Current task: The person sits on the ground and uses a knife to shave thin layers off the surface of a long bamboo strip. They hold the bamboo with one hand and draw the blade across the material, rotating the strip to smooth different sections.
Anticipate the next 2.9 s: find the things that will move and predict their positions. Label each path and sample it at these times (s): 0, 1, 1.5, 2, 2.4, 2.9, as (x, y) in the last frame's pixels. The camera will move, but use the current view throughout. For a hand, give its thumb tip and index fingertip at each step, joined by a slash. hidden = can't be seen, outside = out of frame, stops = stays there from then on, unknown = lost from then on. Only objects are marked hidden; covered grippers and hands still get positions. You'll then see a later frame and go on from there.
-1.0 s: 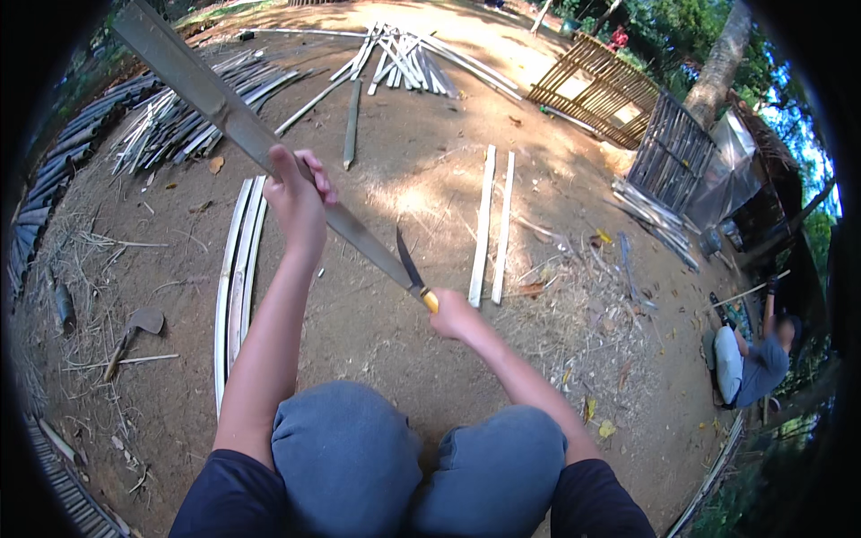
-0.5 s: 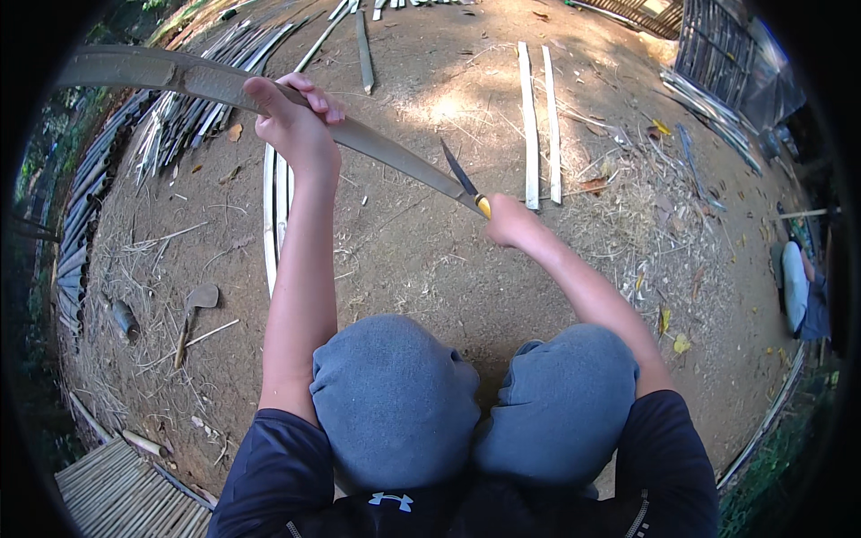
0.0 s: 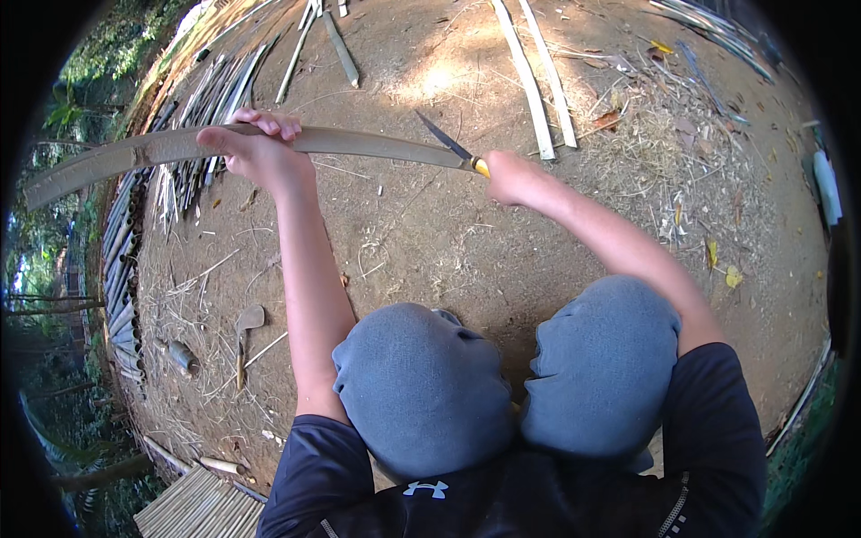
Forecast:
long bamboo strip: (256, 136) (289, 137) (291, 137) (288, 142) (286, 149) (285, 142)
knife with yellow handle: (464, 153) (482, 162) (483, 164) (466, 160) (474, 168) (478, 158)
right hand: (495, 182)/(491, 174) (509, 194)/(508, 187) (511, 196)/(506, 187) (497, 191)/(494, 184) (507, 196)/(503, 186) (509, 184)/(507, 177)

